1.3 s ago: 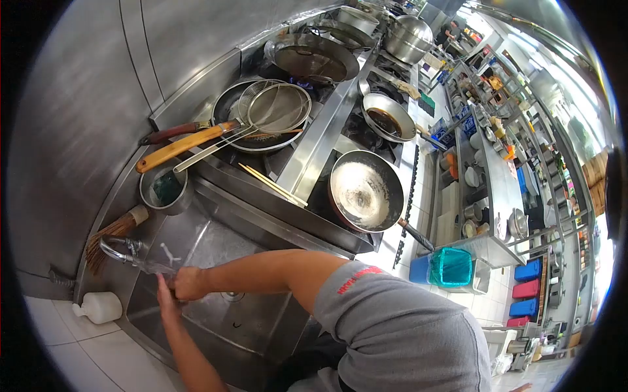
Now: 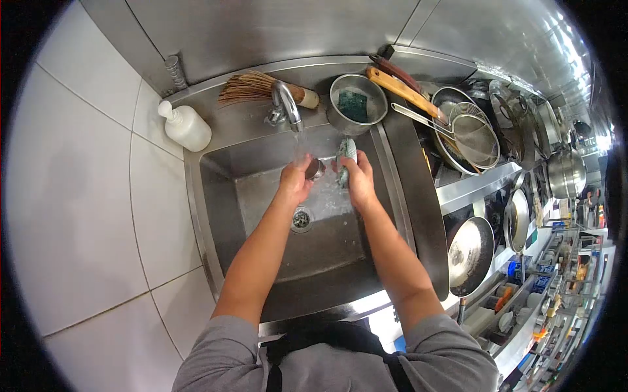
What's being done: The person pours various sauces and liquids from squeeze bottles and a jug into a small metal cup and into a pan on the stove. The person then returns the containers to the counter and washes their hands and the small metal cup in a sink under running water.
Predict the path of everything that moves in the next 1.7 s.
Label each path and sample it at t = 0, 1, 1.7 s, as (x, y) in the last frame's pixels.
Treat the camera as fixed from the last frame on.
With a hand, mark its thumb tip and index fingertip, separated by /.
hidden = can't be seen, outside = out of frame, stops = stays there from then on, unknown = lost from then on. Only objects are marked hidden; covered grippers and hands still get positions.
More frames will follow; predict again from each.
small metal cup: (315, 170) (319, 181) (284, 162)
gray scrubbing sponge: (345, 160) (325, 135) (352, 104)
left hand: (307, 155)/(311, 156) (305, 160)/(325, 166) (273, 151)/(289, 153)
right hand: (339, 160)/(341, 151) (319, 136)/(328, 134) (282, 178)/(288, 173)

